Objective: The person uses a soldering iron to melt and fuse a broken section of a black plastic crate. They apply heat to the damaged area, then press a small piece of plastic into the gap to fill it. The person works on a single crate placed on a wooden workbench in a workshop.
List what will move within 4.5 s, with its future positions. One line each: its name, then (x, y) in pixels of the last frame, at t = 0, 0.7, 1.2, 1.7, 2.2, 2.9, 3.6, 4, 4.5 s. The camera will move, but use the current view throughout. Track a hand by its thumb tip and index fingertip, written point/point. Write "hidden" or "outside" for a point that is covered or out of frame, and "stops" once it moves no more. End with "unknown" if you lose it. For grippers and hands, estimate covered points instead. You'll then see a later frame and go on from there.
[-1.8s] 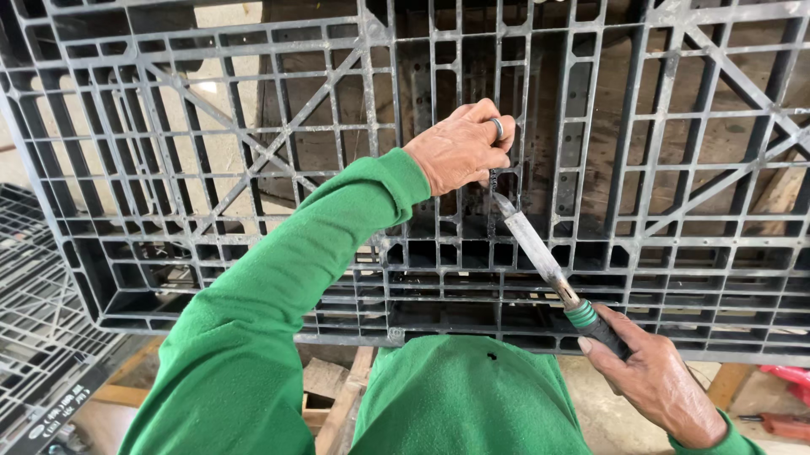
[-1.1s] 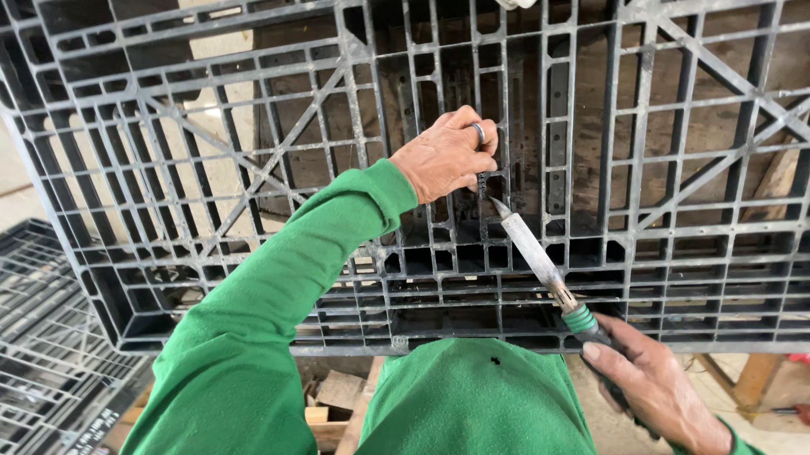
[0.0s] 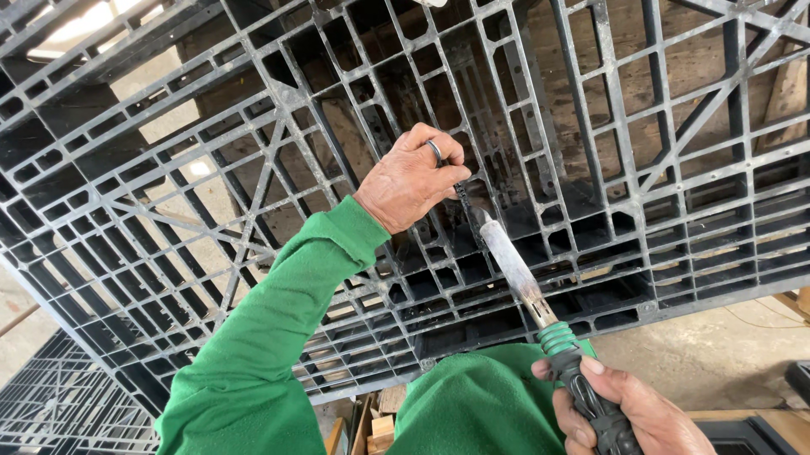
soldering iron with green and black handle: (544, 316) (543, 315) (543, 316) (544, 316) (606, 282) (702, 203) outside (765, 89) (741, 85)
left hand: (453, 201)/(467, 177) (451, 198)/(467, 177) (453, 199)/(464, 179) (453, 198)/(464, 180) (426, 217)/(414, 182) (431, 271)/(399, 244) (382, 226)/(358, 204) (374, 226)/(349, 204) (376, 226)/(351, 206)
right hand: (596, 361)/(539, 370) (593, 356)/(539, 369) (591, 355)/(541, 368) (589, 357)/(538, 371) (626, 346)/(628, 299) (805, 259)/(773, 185) outside outside outside

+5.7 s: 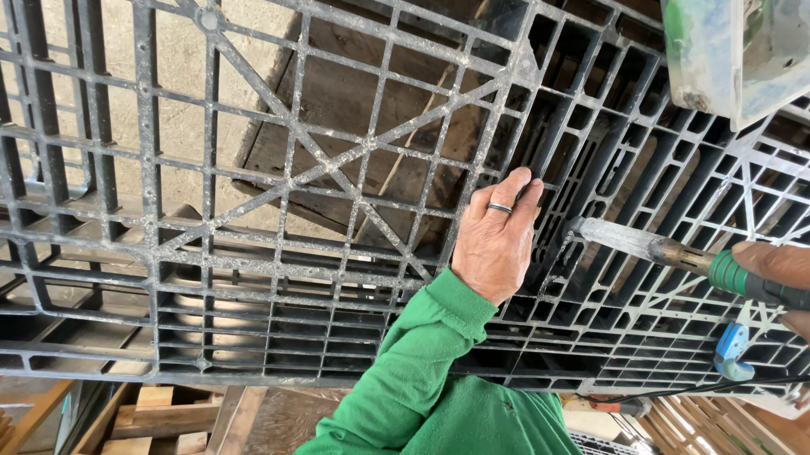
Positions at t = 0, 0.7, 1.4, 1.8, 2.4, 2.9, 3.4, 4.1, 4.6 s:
soldering iron with green and black handle: (694, 260) (686, 264) (700, 267) (673, 315) (645, 315) (547, 292) (510, 287) (555, 260) (560, 254)
left hand: (530, 217)/(537, 185) (528, 215)/(537, 185) (528, 216)/(535, 185) (527, 212)/(535, 182) (585, 342)/(586, 342) (569, 387)/(549, 334) (465, 406)/(493, 358) (506, 377)/(517, 341) (518, 359)/(506, 342)
right hand: (733, 299)/(733, 301) (725, 294)/(725, 308) (731, 292)/(733, 306) (726, 361)/(718, 341) (671, 383)/(688, 347) (598, 410)/(550, 312) (607, 214)/(630, 187) (611, 207)/(630, 185) (613, 202)/(630, 178)

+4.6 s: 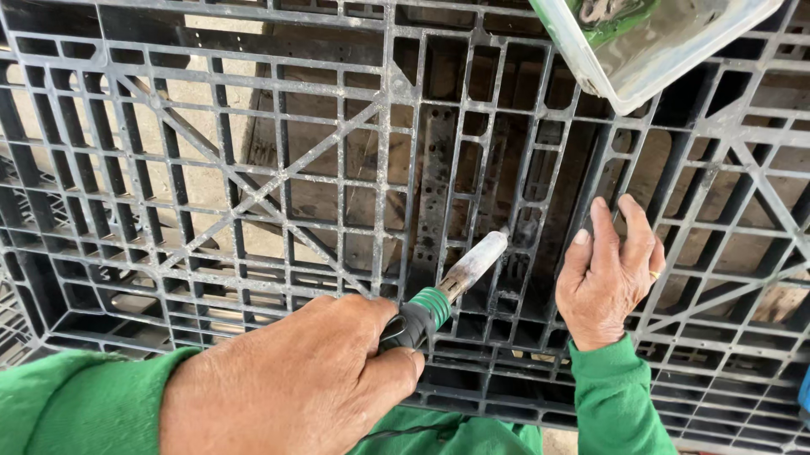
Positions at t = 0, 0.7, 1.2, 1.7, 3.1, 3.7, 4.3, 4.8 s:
soldering iron with green and black handle: (444, 293) (445, 276) (440, 289) (431, 316) (428, 305) (429, 306) (435, 307) (449, 336)
left hand: (370, 400)/(371, 382) (394, 369)/(370, 371) (389, 389)/(342, 393) (397, 390)/(360, 390) (378, 414)/(403, 374) (388, 410)/(403, 377) (390, 409)/(387, 394) (434, 425)/(405, 369)
right hand: (584, 234)/(599, 205) (571, 230)/(598, 202) (570, 230)/(596, 203) (570, 233)/(596, 204) (573, 235)/(598, 209) (571, 234)/(595, 208) (570, 234)/(594, 207) (559, 232)/(587, 203)

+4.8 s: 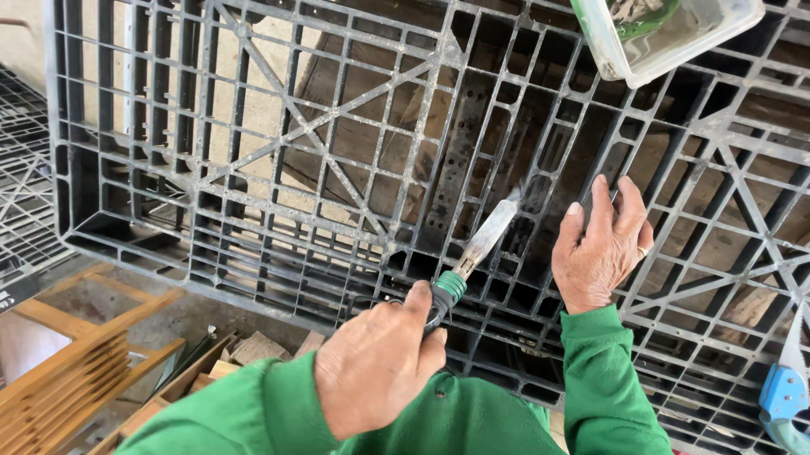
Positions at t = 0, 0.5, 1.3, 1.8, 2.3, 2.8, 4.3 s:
soldering iron with green and black handle: (461, 270) (530, 276) (583, 316) (546, 302) (555, 299) (557, 298) (513, 291)
left hand: (437, 341)/(416, 297) (498, 359)/(479, 290) (479, 195)/(483, 174) (519, 118)/(558, 104) (518, 120)/(556, 108) (513, 112)/(546, 77) (483, 100)/(508, 141)
right hand: (572, 208)/(600, 184) (548, 359)/(525, 330) (569, 372)/(577, 353) (548, 361)/(574, 321) (554, 349)/(581, 314) (560, 349)/(584, 310) (497, 348)/(531, 314)

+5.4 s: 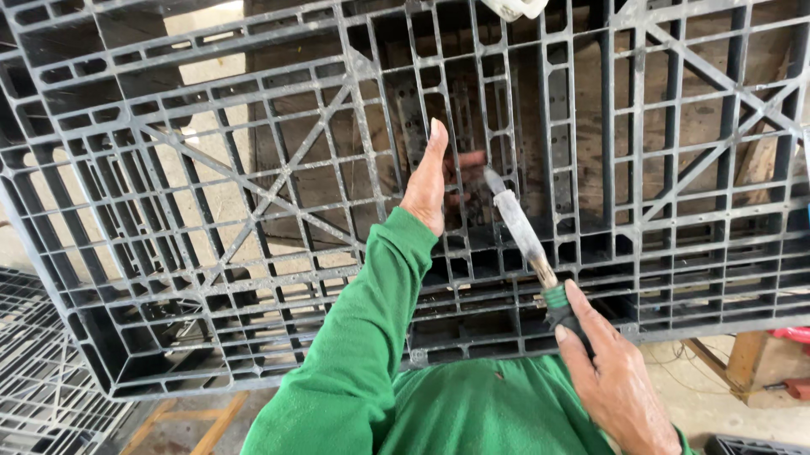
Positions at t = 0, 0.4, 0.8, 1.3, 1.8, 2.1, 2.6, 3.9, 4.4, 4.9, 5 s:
soldering iron with green and black handle: (545, 274) (552, 274) (585, 239) (595, 234) (613, 260) (592, 275) (558, 296) (548, 305) (548, 302) (545, 296) (547, 293)
left hand: (434, 129)/(463, 141) (434, 133)/(458, 141) (423, 139)/(463, 148) (498, 264)/(475, 246) (497, 257)/(481, 242) (473, 250)/(466, 227) (463, 151)/(496, 141) (477, 165)/(488, 168) stops
right hand: (563, 338)/(574, 289) (572, 335)/(583, 287) (624, 303)/(618, 240) (650, 278)/(624, 225) (665, 308)/(645, 258) (636, 330)/(623, 276) (585, 351)/(584, 303) (563, 360)/(572, 312) (562, 358)/(569, 311) (558, 352)/(568, 305) (558, 351)/(568, 302)

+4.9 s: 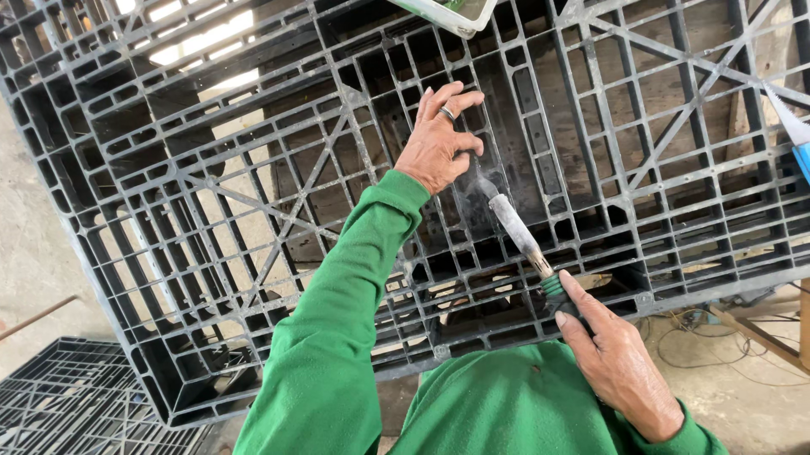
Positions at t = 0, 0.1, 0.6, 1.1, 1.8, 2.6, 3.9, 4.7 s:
soldering iron with green and black handle: (543, 268) (543, 264) (550, 268) (546, 271) (548, 279) (558, 281) (555, 273) (537, 292)
left hand: (462, 159)/(473, 159) (462, 158)/(471, 158) (470, 158)/(479, 152) (477, 166)/(481, 156) (476, 167)/(481, 158) (465, 134)/(461, 135) (466, 225)/(475, 207) (459, 221)/(460, 202)
right hand: (560, 317)/(566, 274) (559, 315)/(564, 270) (600, 304)/(567, 279) (596, 306)/(556, 282) (596, 316)/(564, 292) (603, 315)/(582, 297) (607, 300)/(567, 289) (579, 330)/(553, 305)

